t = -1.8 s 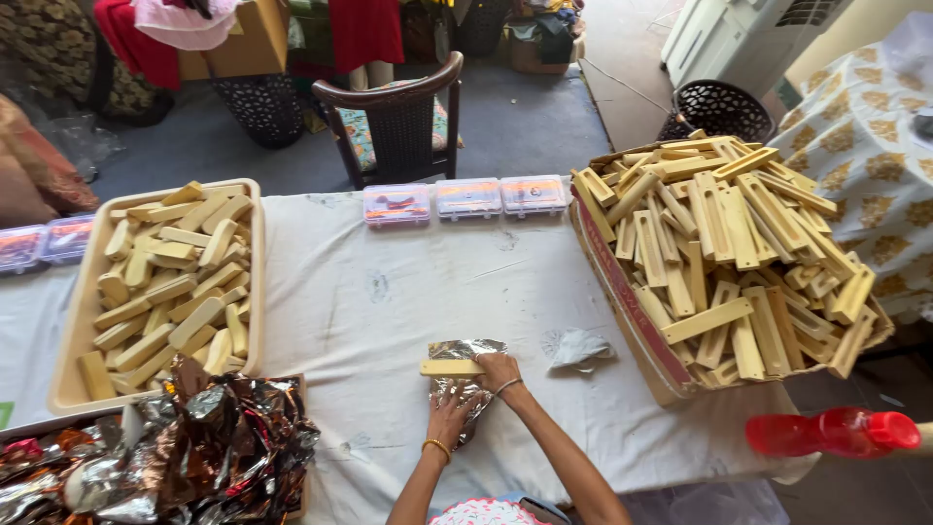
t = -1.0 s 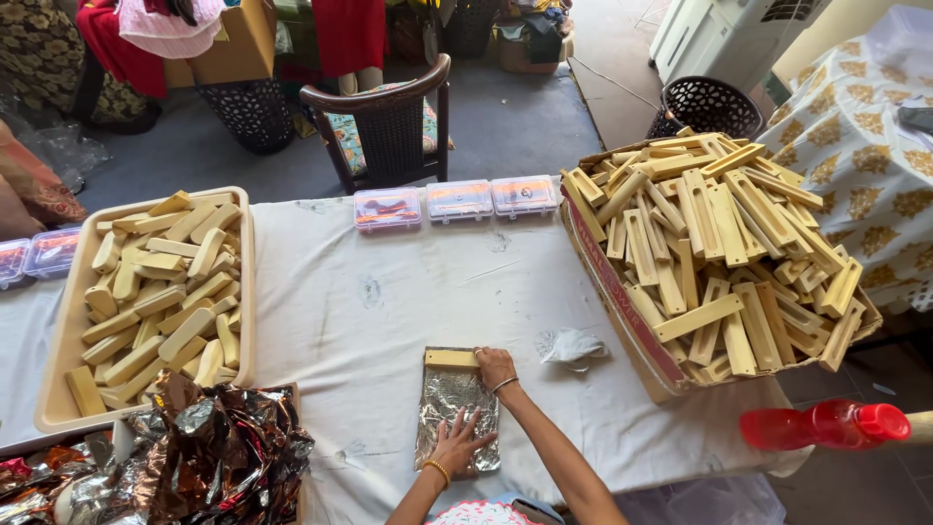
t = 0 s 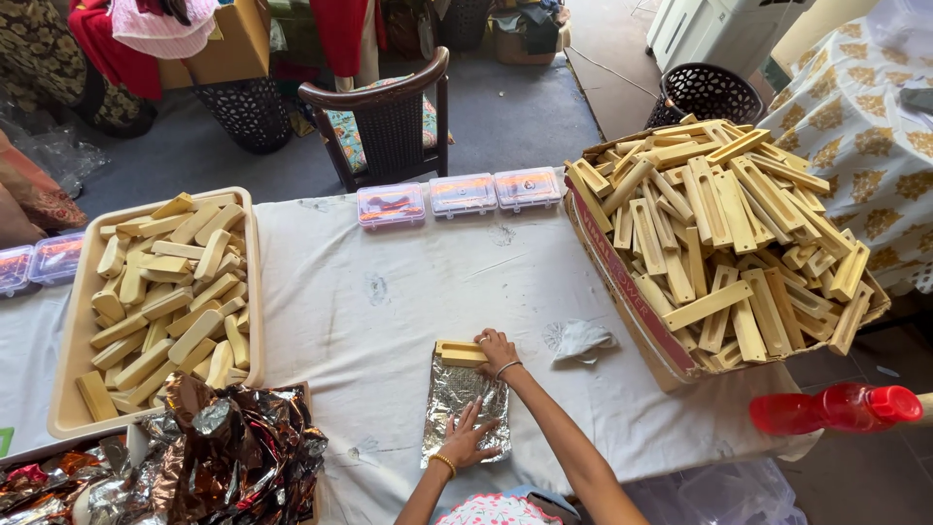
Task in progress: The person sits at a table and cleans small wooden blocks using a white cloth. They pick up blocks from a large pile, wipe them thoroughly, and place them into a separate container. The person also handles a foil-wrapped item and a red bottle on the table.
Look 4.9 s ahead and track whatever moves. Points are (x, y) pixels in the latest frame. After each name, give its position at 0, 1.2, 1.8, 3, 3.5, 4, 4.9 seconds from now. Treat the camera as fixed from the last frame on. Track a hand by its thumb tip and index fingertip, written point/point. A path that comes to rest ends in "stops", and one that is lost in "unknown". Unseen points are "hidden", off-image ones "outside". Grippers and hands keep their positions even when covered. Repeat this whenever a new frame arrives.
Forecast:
grooved wooden block: (465, 351) (461, 369) (459, 367) (459, 372) (465, 374) (470, 377) hidden
left hand: (502, 453)/(500, 421) (497, 447)/(496, 421) (496, 448)/(497, 422) (447, 388)/(424, 366) (456, 395)/(438, 367) (463, 376)/(462, 357) (448, 389)/(456, 369)
right hand: (477, 372)/(474, 339) (476, 382)/(473, 359) (459, 387)/(474, 357) (475, 380)/(476, 353) (480, 380)/(479, 359) (479, 384)/(480, 365) (471, 397)/(484, 370)

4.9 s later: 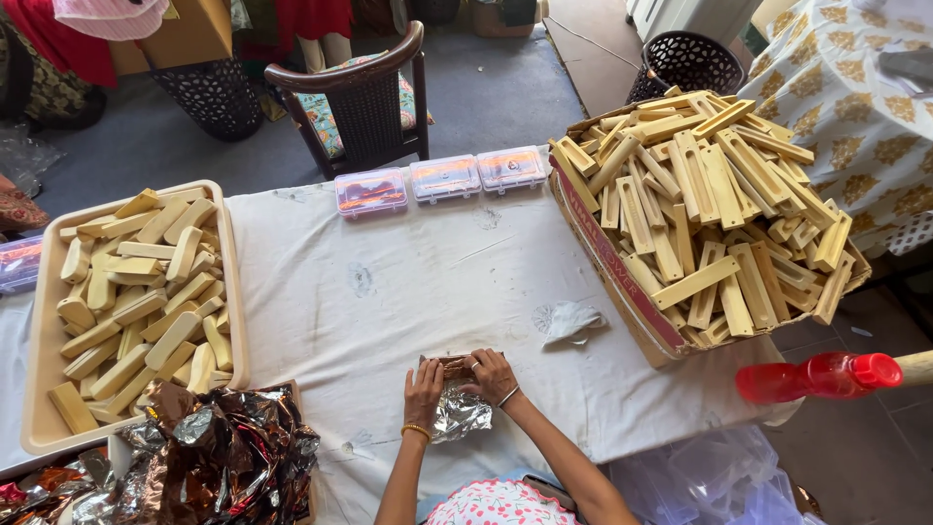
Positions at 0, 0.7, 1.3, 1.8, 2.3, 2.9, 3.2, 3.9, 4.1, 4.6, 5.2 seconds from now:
silver and copper foil sheet: (459, 400) (456, 395) (453, 397) (450, 399) (460, 400) (460, 394) (451, 394) (455, 385) (452, 383) (443, 377) (438, 382)
left hand: (433, 381)/(440, 361) (453, 381)/(445, 345) (446, 376)/(447, 357) (392, 370)/(386, 354) (446, 383)/(442, 363) (445, 385)/(441, 366) (445, 393)/(408, 365) (446, 377)/(449, 354) (444, 376)/(449, 354) (435, 381)/(407, 354) (389, 372)/(368, 367)
right hand: (456, 389)/(468, 362) (468, 367)/(465, 357) (467, 376)/(463, 357) (469, 378)/(462, 359) (471, 376)/(464, 360) (459, 383)/(464, 362) (462, 387)/(463, 361) (457, 371)/(457, 350) (451, 369)/(455, 352) (452, 370)/(454, 353) (453, 378)/(457, 357)

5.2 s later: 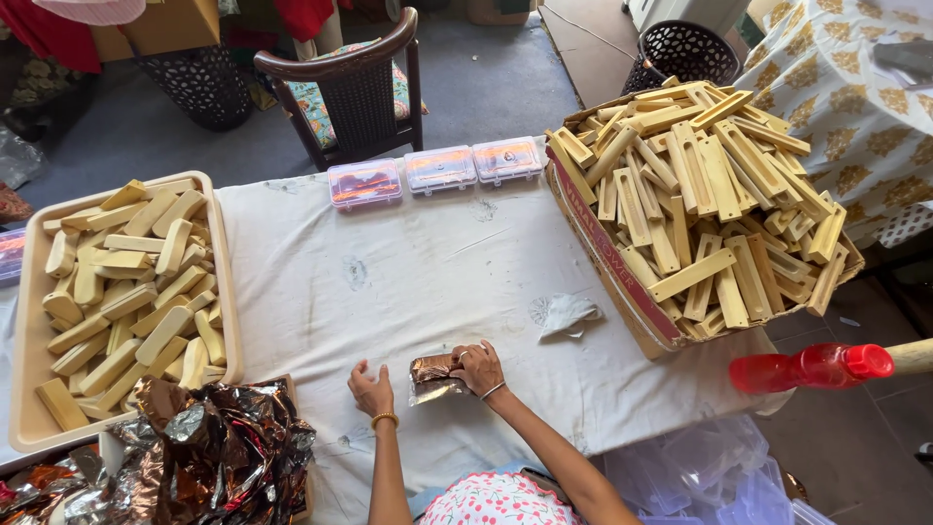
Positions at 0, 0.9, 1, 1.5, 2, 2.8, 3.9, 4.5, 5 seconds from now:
left hand: (385, 366)/(364, 361) (443, 388)/(411, 358) (437, 385)/(431, 363) (435, 389)/(439, 368) (465, 415)/(468, 392) (482, 464)/(481, 405) (445, 385)/(439, 367) (422, 358)/(433, 342) (406, 374)/(394, 356)

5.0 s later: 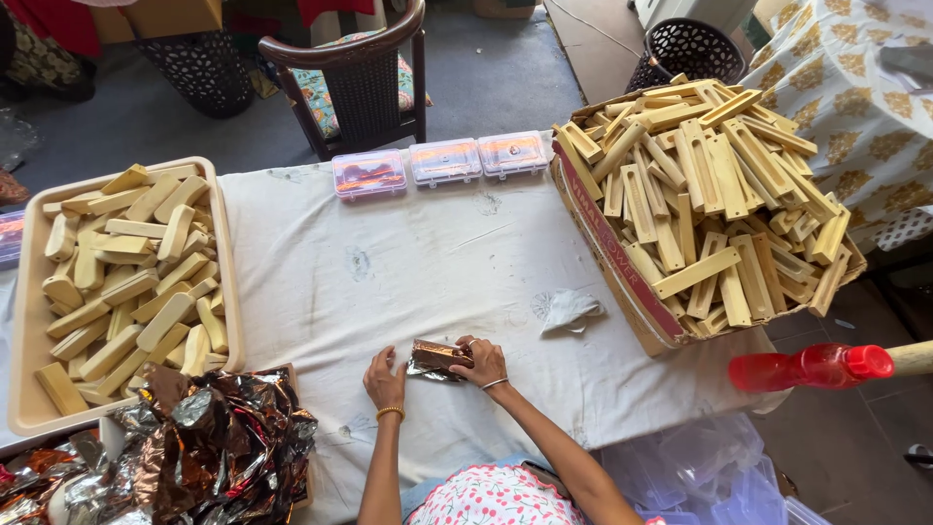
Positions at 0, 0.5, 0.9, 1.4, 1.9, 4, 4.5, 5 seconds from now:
silver and copper foil sheet: (439, 359) (437, 363) (437, 363) (438, 367) (449, 355) (554, 262) stops
wooden block with end holes: (735, 298) (735, 298) (735, 298) (735, 298) (735, 298) hidden hidden (746, 223)
left hand: (406, 366)/(394, 347) (412, 351)/(391, 348) (426, 356)/(391, 350) (423, 370)/(392, 357) (414, 376)/(395, 360) unknown
right hand: (450, 368)/(459, 343) (455, 374)/(451, 354) (449, 377)/(452, 353) (444, 385)/(452, 357) (473, 371)/(458, 353) (711, 255)/(745, 240) (734, 267)/(751, 253) (724, 243)/(754, 244)

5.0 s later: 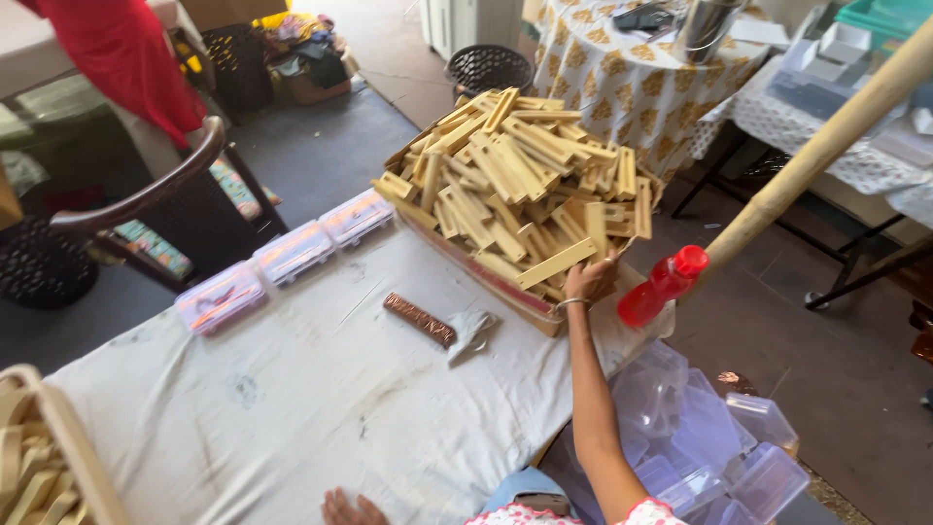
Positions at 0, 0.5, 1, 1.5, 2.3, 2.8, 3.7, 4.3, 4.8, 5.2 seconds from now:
white cloth: (471, 332) (471, 332) (471, 332) (471, 332) (471, 332) (483, 352) (398, 400) (391, 409) (382, 419) (366, 443)
wooden block with end holes: (595, 230) (612, 237) (608, 258) (595, 288) (402, 368) (405, 344) stops
wooden block with end holes: (557, 262) (573, 272) (581, 290) (574, 316) (360, 459) (366, 458) (389, 422) stops
left hand: (355, 486)/(334, 480) (360, 474)/(338, 464) (358, 469)/(338, 455) (363, 471)/(346, 456) (370, 471)/(385, 474) (367, 471)/(387, 468) (370, 446)/(367, 434) (370, 447)/(366, 431) (364, 449)/(359, 433) (360, 447)/(359, 434)
right hand: (585, 253)/(610, 247) (595, 244)/(619, 251) (598, 261)/(617, 267) (586, 286)/(593, 296) (407, 397)/(420, 364) (492, 366)/(491, 331) (421, 404)/(409, 399) (403, 406)/(405, 407) (385, 433)/(385, 415) (383, 462)/(373, 429)

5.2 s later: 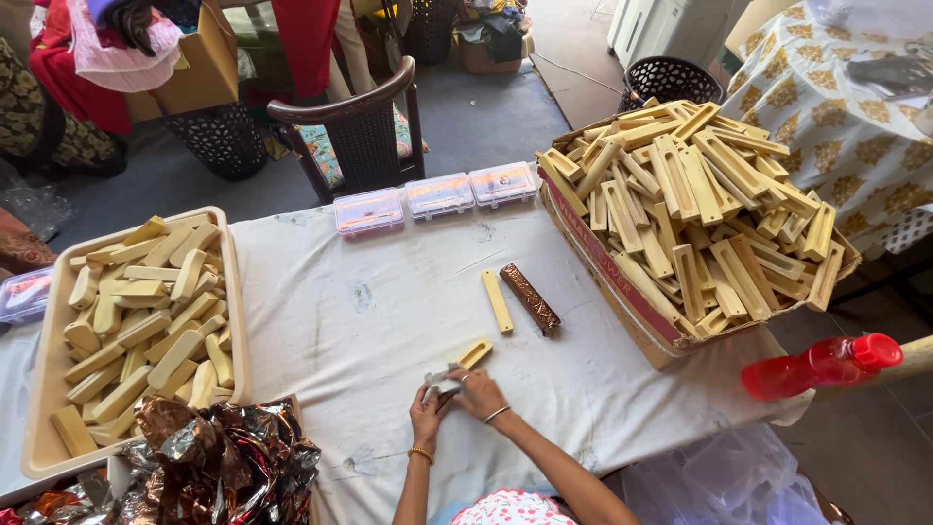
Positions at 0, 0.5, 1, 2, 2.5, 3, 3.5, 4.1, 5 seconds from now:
white cloth: (442, 382) (458, 372) (448, 376) (439, 385) (439, 385) (440, 384) (457, 371) stops
right hand: (454, 403)/(451, 371) (469, 387)/(465, 367) (466, 380)/(456, 368) (449, 401)/(447, 381) (441, 408)/(440, 392) (441, 414)/(442, 388) (459, 396)/(459, 377) (463, 391)/(462, 378) (472, 387)/(461, 378)

